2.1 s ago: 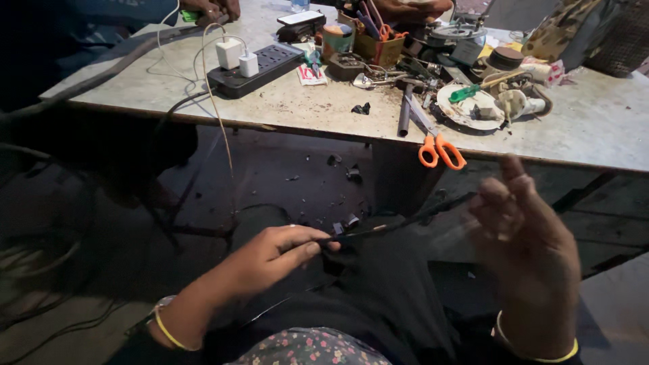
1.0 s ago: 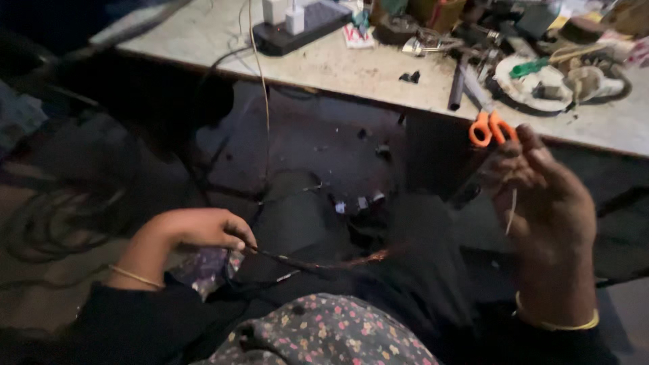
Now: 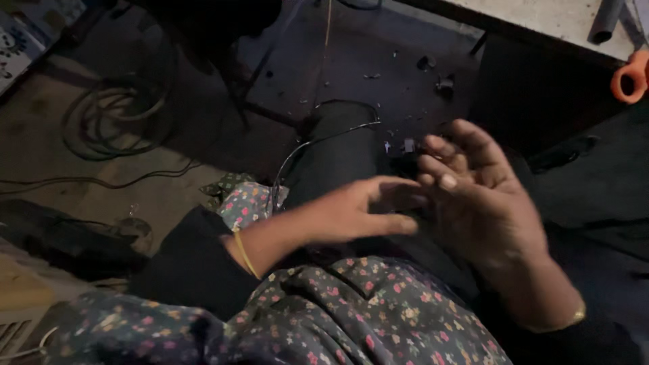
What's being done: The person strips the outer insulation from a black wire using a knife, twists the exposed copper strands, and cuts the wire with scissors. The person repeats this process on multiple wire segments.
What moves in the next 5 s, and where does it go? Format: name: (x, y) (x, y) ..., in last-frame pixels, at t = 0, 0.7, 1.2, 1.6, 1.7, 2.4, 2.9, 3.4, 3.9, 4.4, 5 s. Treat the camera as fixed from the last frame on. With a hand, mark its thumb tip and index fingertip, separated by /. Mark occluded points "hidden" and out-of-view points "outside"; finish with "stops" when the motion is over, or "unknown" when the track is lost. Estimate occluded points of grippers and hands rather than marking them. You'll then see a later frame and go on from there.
black wire with exposed copper strands: (340, 279) (340, 279) (340, 279) (340, 279) (340, 279) (340, 279) (340, 279) (340, 279) (405, 236) (421, 183) (436, 199)
short thin pale strand: (452, 202) (398, 186) (402, 187) (348, 126) (334, 119) (492, 48) hidden hidden hidden hidden hidden
left hand: (411, 229)/(425, 200) (387, 195)/(394, 194) (389, 198)/(392, 185) (342, 131)/(350, 123) (322, 121)/(329, 115) (452, 81)/(464, 24) (406, 27)/outside unknown
right hand: (451, 180)/(459, 125) (480, 156)/(493, 97) (436, 211)/(426, 168) (517, 226)/(492, 200) (571, 188)/(549, 178) (440, 219)/(427, 205) (504, 236)/(478, 206) (500, 217)/(475, 189) (428, 248)/(407, 224) (474, 209)/(464, 185) (458, 174)/(455, 149)

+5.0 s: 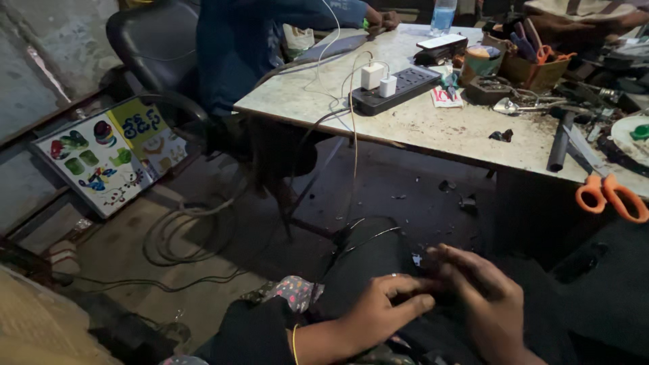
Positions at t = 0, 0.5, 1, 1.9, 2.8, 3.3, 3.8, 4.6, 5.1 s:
black wire with exposed copper strands: (431, 284) (427, 267) (413, 274) (431, 273) (423, 302) (417, 290) (418, 268) (444, 275) (404, 281)
left hand: (430, 303)/(437, 291) (409, 295)/(407, 258) (392, 276)/(400, 256) (400, 284)/(413, 268) (411, 308)/(413, 299) (401, 290)/(402, 285) (369, 259)/(375, 253) outside (370, 272)/(381, 262)
right hand: (452, 267)/(447, 248) (438, 283)/(429, 258) (441, 300)/(438, 293) (472, 288)/(461, 266) (456, 290)/(441, 272) (437, 308)/(438, 297) (512, 302)/(501, 281) (499, 289)/(490, 272) (464, 317)/(457, 301)

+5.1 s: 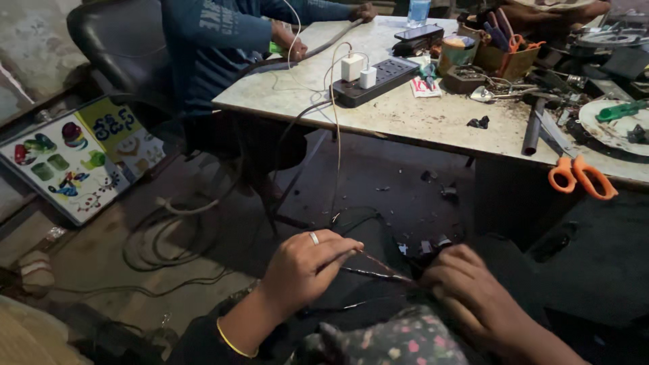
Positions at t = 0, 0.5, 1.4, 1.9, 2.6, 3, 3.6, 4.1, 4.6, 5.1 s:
black wire with exposed copper strands: (383, 266) (407, 297) (413, 285) (401, 264) (406, 278) (425, 281) (421, 298) (420, 290) (421, 286) (413, 285)
left hand: (350, 258)/(360, 249) (398, 325)/(401, 308) (383, 298)/(394, 274) (367, 257)/(370, 243) (376, 289)/(378, 229) (422, 299)/(431, 261) (415, 292)/(420, 288) (415, 288)/(416, 287) (415, 290)/(416, 283) (406, 284)/(409, 277)
right hand: (442, 297)/(435, 282) (423, 294)/(408, 264) (460, 302)/(463, 284) (467, 297)/(469, 275) (486, 302)/(490, 294) (450, 287)/(439, 279) (435, 305)/(431, 297) (435, 298)/(437, 283) (431, 301)/(426, 290) (423, 308)/(416, 293)

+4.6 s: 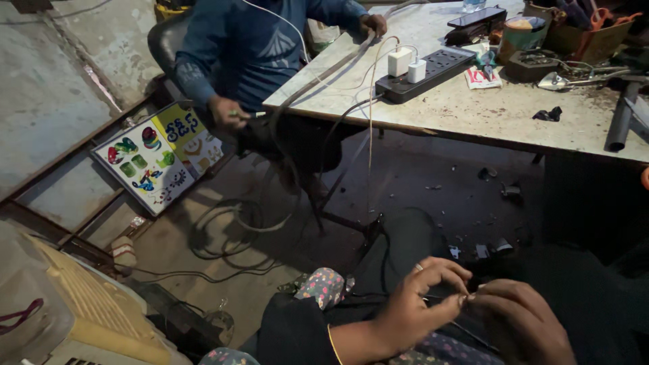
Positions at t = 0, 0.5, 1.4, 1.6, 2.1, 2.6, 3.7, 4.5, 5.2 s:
black wire with exposed copper strands: (467, 298) (459, 296) (467, 305) (463, 307) (452, 293) (460, 298) (433, 321) hidden hidden
left hand: (460, 302)/(461, 295) (450, 295)/(454, 287) (457, 318)/(468, 302) (453, 312)/(460, 304) (445, 295)/(453, 294) (450, 309)/(455, 298) (439, 281)/(449, 272) (401, 223)/(422, 188) (374, 217)/(401, 172)
right hand: (480, 315)/(474, 302) (470, 322)/(462, 305) (477, 323)/(465, 302) (478, 323)/(466, 298) (472, 323)/(451, 297) (472, 306)/(473, 296) (463, 280)/(459, 264) (433, 291)/(432, 210) (406, 313)/(416, 223)

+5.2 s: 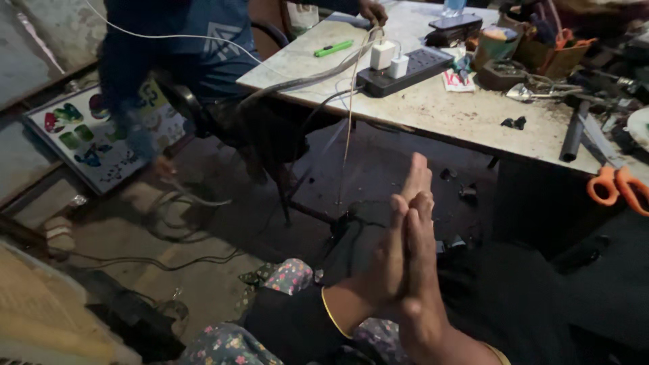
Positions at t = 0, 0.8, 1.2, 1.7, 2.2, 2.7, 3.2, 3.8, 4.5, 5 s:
black wire with exposed copper strands: hidden hidden (419, 335) (418, 328) (420, 329) (422, 330) (425, 309) (441, 301) hidden hidden
left hand: (389, 204)/(411, 162) (430, 260)/(467, 193) (394, 191)/(447, 178) (405, 199)/(457, 189) (379, 190)/(434, 181) (392, 196)/(449, 190) (432, 203)/(470, 211) (467, 244)/(479, 231) (412, 201)/(440, 192) (450, 260)/(485, 214)
right hand: (416, 303)/(421, 214) (422, 295)/(419, 215) (406, 300)/(407, 218) (406, 294)/(413, 212) (391, 308)/(388, 273) (419, 297)/(430, 225) (459, 263)/(463, 240) (486, 244)/(491, 226) (417, 277)/(410, 248) (455, 279)/(472, 207)

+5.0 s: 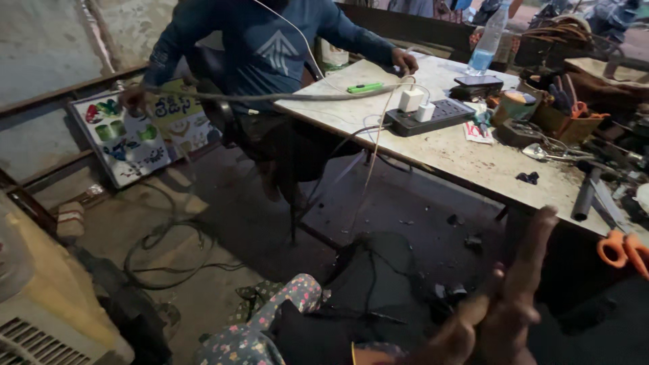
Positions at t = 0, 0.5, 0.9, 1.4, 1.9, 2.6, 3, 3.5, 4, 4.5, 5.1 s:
black wire with exposed copper strands: hidden hidden hidden hidden (420, 350) (467, 328) (469, 315) (456, 306) outside (496, 255) (490, 295)
left hand: (454, 291)/(488, 254) (421, 264)/(474, 230) (396, 239)/(449, 211) (363, 211)/(409, 195) (414, 223)/(438, 209) (452, 311)/(472, 295) (445, 296)/(454, 285) (427, 294)/(431, 297) (471, 355)/outside (470, 307)/(497, 281) (472, 308)/(488, 300)
right hand: (457, 310)/(476, 246) (438, 327)/(463, 274) (407, 354)/(433, 280) (393, 345)/(398, 289) (449, 302)/(450, 290) (582, 305)/(562, 305) (554, 310)/(535, 301) (537, 320)/(515, 301) outside outside/(549, 353) (509, 330)/(509, 300)

